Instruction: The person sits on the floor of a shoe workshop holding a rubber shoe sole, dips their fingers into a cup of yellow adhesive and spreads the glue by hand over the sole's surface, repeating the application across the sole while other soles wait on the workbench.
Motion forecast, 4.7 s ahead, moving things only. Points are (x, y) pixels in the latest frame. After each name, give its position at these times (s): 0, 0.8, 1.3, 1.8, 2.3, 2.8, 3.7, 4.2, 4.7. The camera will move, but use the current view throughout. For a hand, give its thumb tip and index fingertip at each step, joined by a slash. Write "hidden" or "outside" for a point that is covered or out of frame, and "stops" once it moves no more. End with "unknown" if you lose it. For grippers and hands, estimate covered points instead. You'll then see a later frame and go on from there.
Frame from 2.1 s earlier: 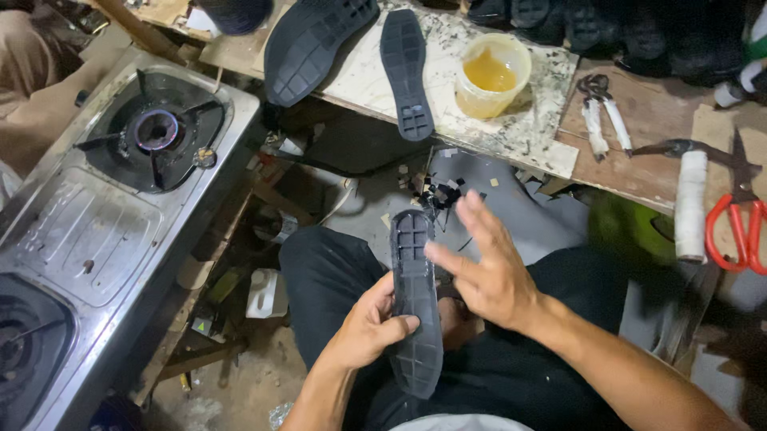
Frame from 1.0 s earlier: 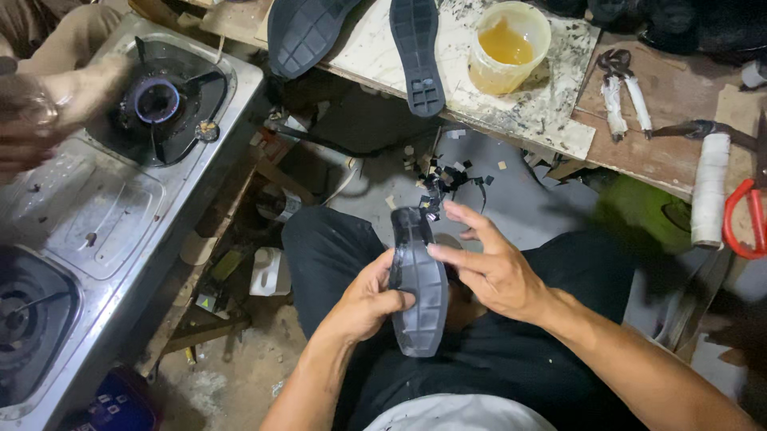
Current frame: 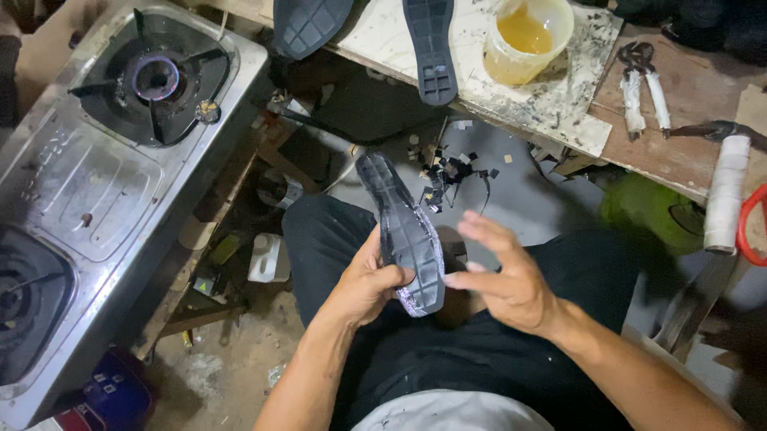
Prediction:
black rubber shoe sole: (404, 231) (380, 212) (412, 265) (394, 284) (389, 276) (412, 274) (418, 239) (389, 228) (436, 219)
left hand: (405, 277)/(409, 215) (400, 240)/(381, 195) (389, 290)/(410, 247) (326, 255)/(413, 232) (314, 256)/(389, 214) (336, 244)/(423, 214) (357, 203)/(426, 183) (333, 210)/(359, 172) (305, 218)/(299, 178)
right hand: (472, 270)/(443, 275) (461, 274)/(433, 269) (476, 250)/(481, 169) (484, 84)/(506, 41) (504, 148)/(502, 149) (456, 252)/(445, 220) (419, 317)/(406, 287) (412, 308)/(417, 257) (480, 259)/(486, 221)

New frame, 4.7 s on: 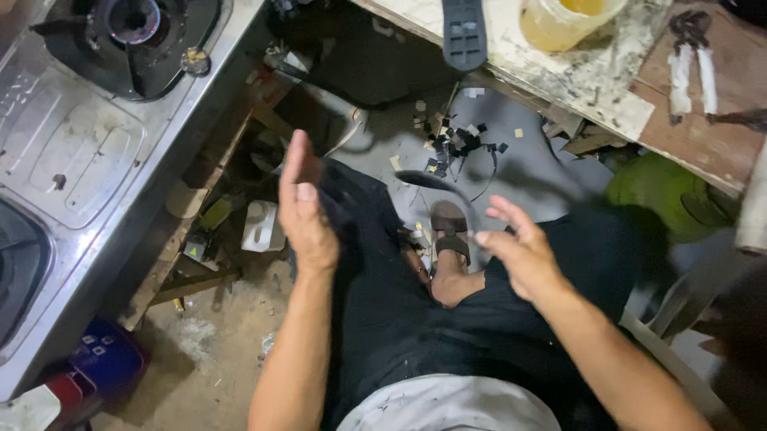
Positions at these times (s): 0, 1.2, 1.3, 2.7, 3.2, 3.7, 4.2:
black rubber shoe sole: (463, 19) (463, 19) (463, 19) (353, 129) (351, 236) (371, 236) (414, 242)
left hand: (306, 189)/(299, 143) (337, 191)/(328, 168) (339, 190)/(328, 167) (313, 192)/(348, 162) (344, 223)/(377, 208) (363, 236)/(379, 227) (405, 226)/(419, 201)
right hand: (484, 238)/(493, 199) (496, 66)/(501, 38) (495, 66)/(500, 38) (409, 226)/(394, 207) (537, 90)/(558, 50) (522, 40)/(552, 8) (460, 259)/(442, 231)

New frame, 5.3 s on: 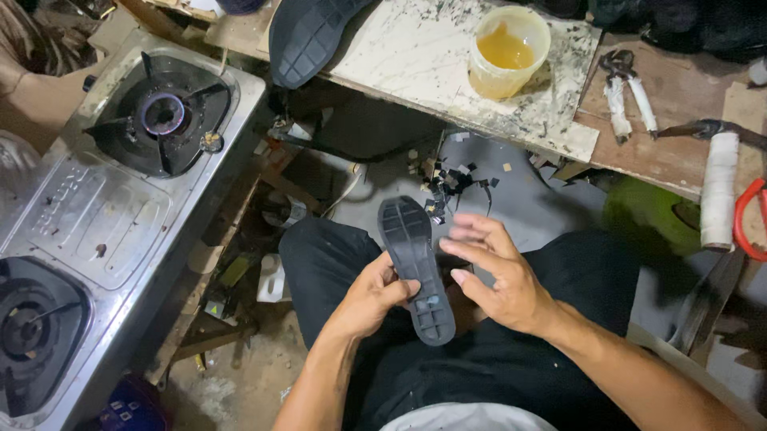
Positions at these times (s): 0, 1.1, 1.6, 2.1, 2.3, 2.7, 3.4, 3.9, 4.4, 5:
black rubber shoe sole: (416, 269) (405, 240) (418, 297) (431, 274) (423, 273) (422, 277) (423, 272) (426, 280) (419, 260) (389, 226)
left hand: (417, 284)/(425, 256) (406, 254)/(401, 220) (380, 286)/(412, 286) (431, 302)/(438, 263) (424, 300)/(428, 258) (421, 296)/(429, 250) (424, 289)/(427, 244) (427, 307)/(435, 258) (421, 285)/(426, 235) (410, 248)/(391, 208)
right hand: (458, 277)/(444, 245) (467, 288)/(439, 288) (492, 247)/(496, 177) (475, 95)/(490, 51) (491, 96)/(509, 59) (495, 201)/(479, 179) (478, 285)/(453, 283) (459, 275)/(439, 251) (463, 272)/(439, 259) (459, 289)/(427, 286)

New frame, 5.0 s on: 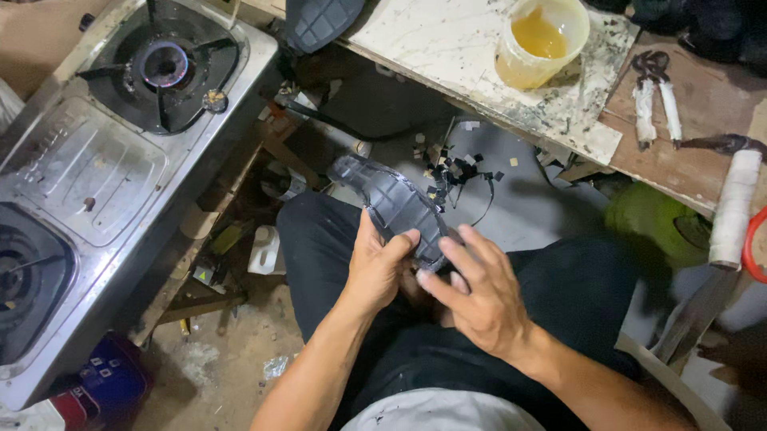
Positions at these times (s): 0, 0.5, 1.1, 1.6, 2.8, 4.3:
black rubber shoe sole: (393, 210) (398, 281) (396, 288) (405, 271) (409, 248) (465, 166)
left hand: (412, 234)/(397, 191) (350, 258)/(386, 226) (322, 264)/(402, 232) (318, 250)/(409, 216) (336, 214)/(408, 188) (326, 220)/(314, 186)
right hand: (457, 280)/(426, 274) (476, 254)/(475, 178) (507, 105)/(529, 54) (467, 243)/(445, 210) (415, 339)/(402, 294) (495, 191)/(502, 167)

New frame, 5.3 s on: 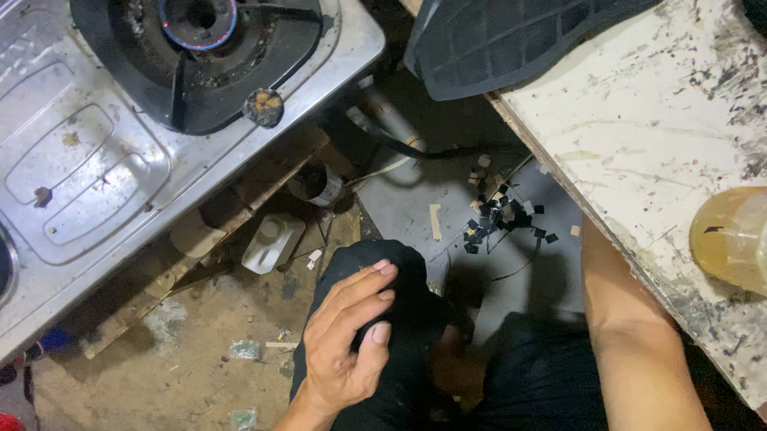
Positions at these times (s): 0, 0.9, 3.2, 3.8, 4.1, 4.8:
black rubber shoe sole: (521, 30) (521, 30) (418, 144) (418, 339) (395, 330) (442, 393)
left hand: (385, 319)/(385, 297) (384, 290)/(386, 271) (402, 307)/(375, 248) (418, 357)/(430, 331) (392, 322)/(405, 301) (440, 390)/(467, 356)
right hand: (589, 109)/(625, 91) (470, 97)/(459, 33) (468, 214)/(505, 154) (658, 206)/(729, 144) (720, 225)/(756, 218) (525, 388)/(513, 381)

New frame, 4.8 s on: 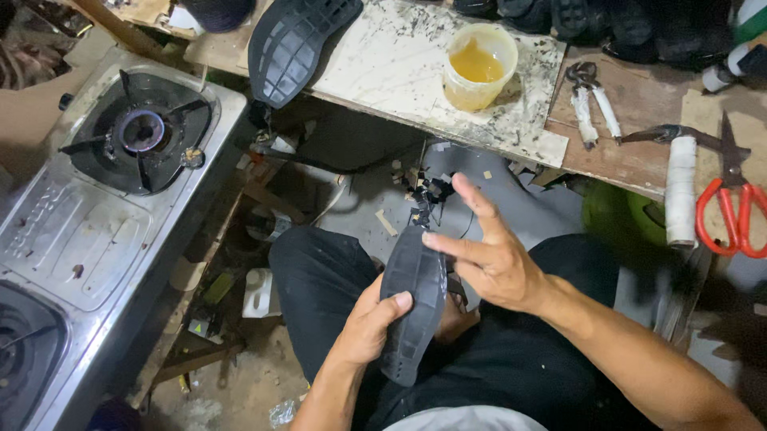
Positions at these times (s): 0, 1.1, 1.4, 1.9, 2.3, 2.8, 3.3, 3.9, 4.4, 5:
black rubber shoe sole: (412, 304) (385, 287) (397, 285) (413, 284) (396, 272) (404, 275) (402, 275) (397, 251) (383, 239) (431, 287)
left hand: (405, 298)/(421, 274) (377, 273)/(390, 259) (387, 274)/(406, 259) (403, 263)/(423, 253) (370, 245)/(389, 230) (403, 303)/(411, 266) (400, 307)/(407, 253) (399, 283)/(401, 234) (392, 257)/(380, 224) (338, 290)/(384, 263)
right hand: (458, 260)/(429, 246) (464, 107)/(481, 68) (476, 154)/(478, 160) (458, 270)/(429, 265) (431, 306)/(421, 269) (479, 117)/(492, 77) (466, 185)/(458, 174) (449, 292)/(422, 292) (451, 291)/(419, 286) (491, 236)/(493, 158)

